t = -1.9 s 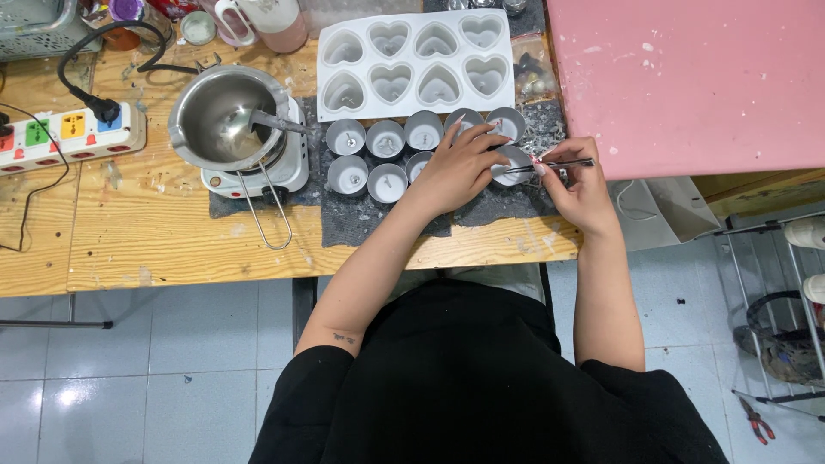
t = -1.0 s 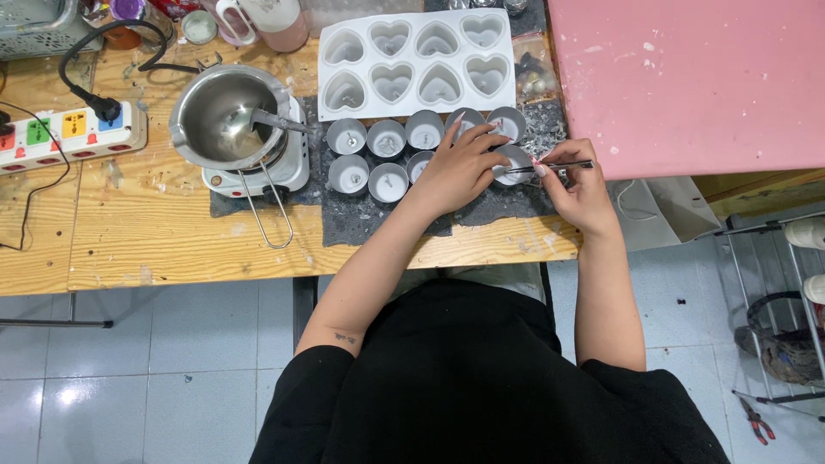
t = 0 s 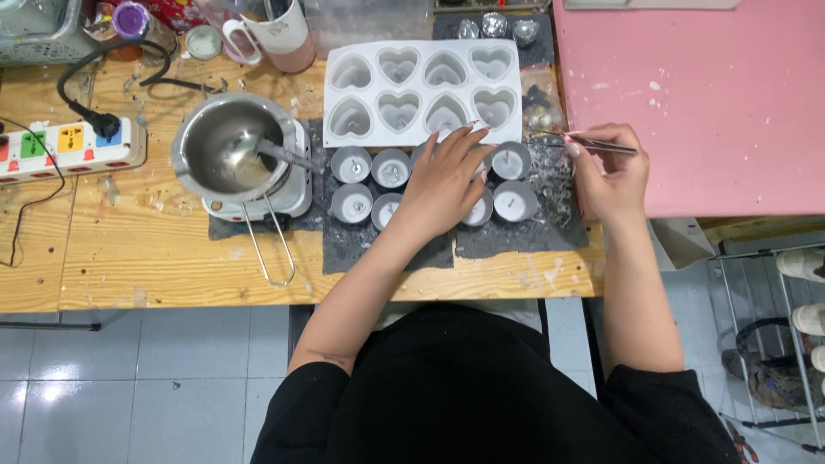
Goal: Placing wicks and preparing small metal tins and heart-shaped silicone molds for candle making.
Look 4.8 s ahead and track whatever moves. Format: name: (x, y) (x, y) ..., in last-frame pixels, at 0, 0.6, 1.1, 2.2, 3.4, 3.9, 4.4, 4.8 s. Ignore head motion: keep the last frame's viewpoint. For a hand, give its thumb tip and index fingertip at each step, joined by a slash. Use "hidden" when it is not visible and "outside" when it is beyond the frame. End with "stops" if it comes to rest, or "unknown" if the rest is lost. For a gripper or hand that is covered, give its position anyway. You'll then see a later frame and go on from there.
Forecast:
metal tweezers: (588, 142) (530, 61) (522, 59) (529, 53) (530, 52) (532, 52) (543, 50) (552, 87)
left hand: (480, 180)/(489, 149) (473, 167)/(461, 121) stops
right hand: (572, 145)/(585, 139) (522, 68)/(528, 58) (515, 64)/(522, 54) (521, 53)/(530, 52) (521, 52)/(531, 49) (522, 53)/(531, 48) (534, 47)/(545, 45) (534, 96)/(539, 88)

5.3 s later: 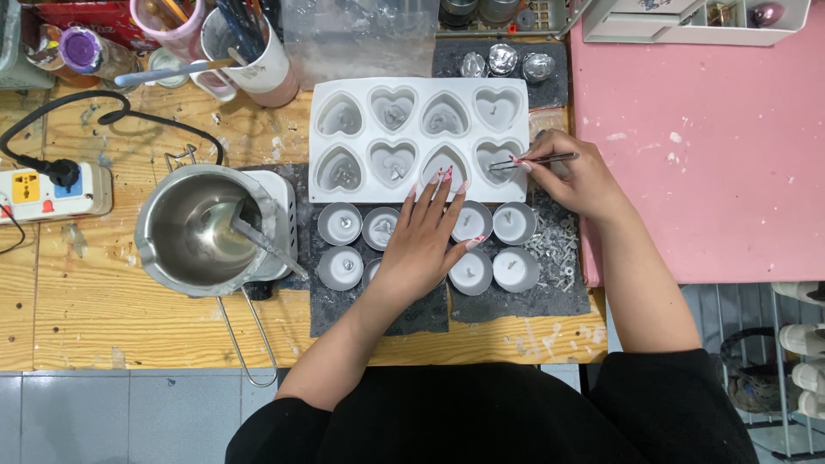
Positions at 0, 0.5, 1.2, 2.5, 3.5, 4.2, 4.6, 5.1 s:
metal tweezers: (534, 161) (540, 145) (547, 146) (478, 160) (428, 156) (434, 149) (432, 143) (435, 142)
left hand: (474, 244)/(463, 185) (476, 244)/(462, 187) (460, 231)/(430, 174) (466, 235)/(435, 181) (431, 226)/(385, 178) stops
right hand: (529, 167)/(535, 158) (533, 150)/(542, 145) (535, 150)/(548, 141) (472, 164)/(479, 157) (432, 168)/(423, 156) (439, 157)/(431, 146) (432, 153)/(425, 147) (436, 150)/(431, 145)

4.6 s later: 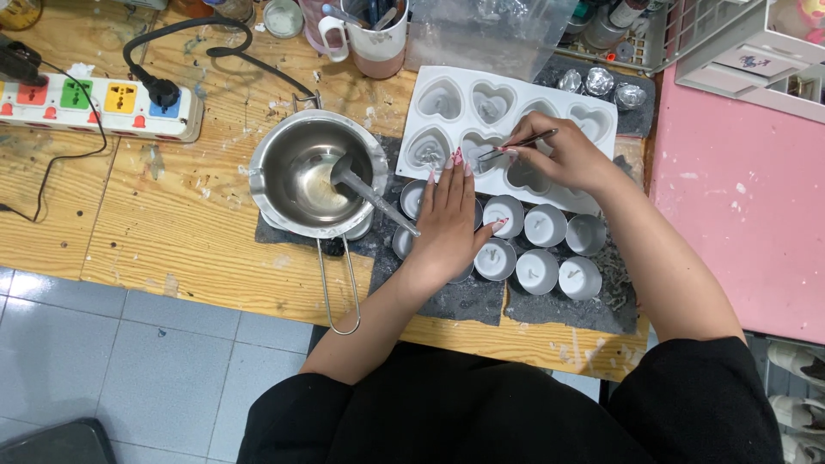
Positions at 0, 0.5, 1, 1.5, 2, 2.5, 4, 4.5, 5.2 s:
metal tweezers: (517, 144) (519, 144) (517, 152) (520, 140) (524, 135) (483, 135) (491, 93) (470, 84) (457, 139)
right hand: (515, 154)/(509, 147) (518, 152)/(513, 147) (514, 163)/(512, 152) (517, 145)/(521, 141) (518, 136)/(527, 134) (480, 141)/(485, 129) (483, 94)/(493, 88) (464, 86)/(471, 81) (454, 146)/(455, 137)

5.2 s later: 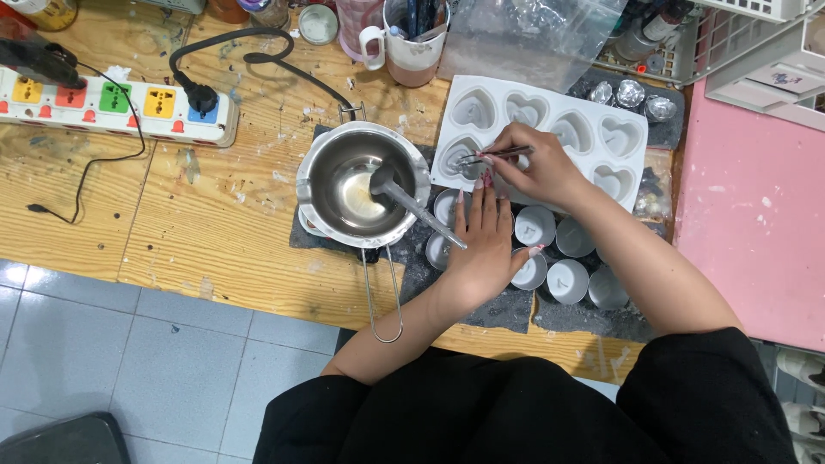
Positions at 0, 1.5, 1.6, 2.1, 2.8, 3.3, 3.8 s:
metal tweezers: (495, 155) (558, 117) (558, 115) (556, 107) stops
right hand: (492, 162)/(494, 152) (551, 119)/(558, 116) (551, 116)/(559, 113) (549, 109)/(559, 106) stops

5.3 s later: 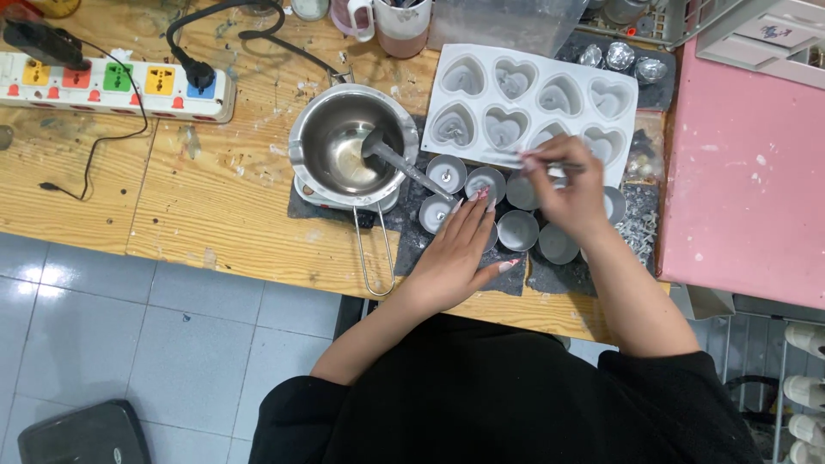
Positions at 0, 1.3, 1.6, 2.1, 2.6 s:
metal tweezers: (544, 162) (597, 89) (634, 129) (580, 148) (693, 192)
left hand: (503, 267)/(488, 207) (526, 205)/(511, 160) (518, 209)/(508, 168) (519, 212)/(508, 169) (526, 215)/(523, 175)
right hand: (524, 167)/(534, 159) (590, 85)/(606, 85) (623, 124)/(640, 122) (575, 149)/(586, 143) (690, 202)/(695, 200)

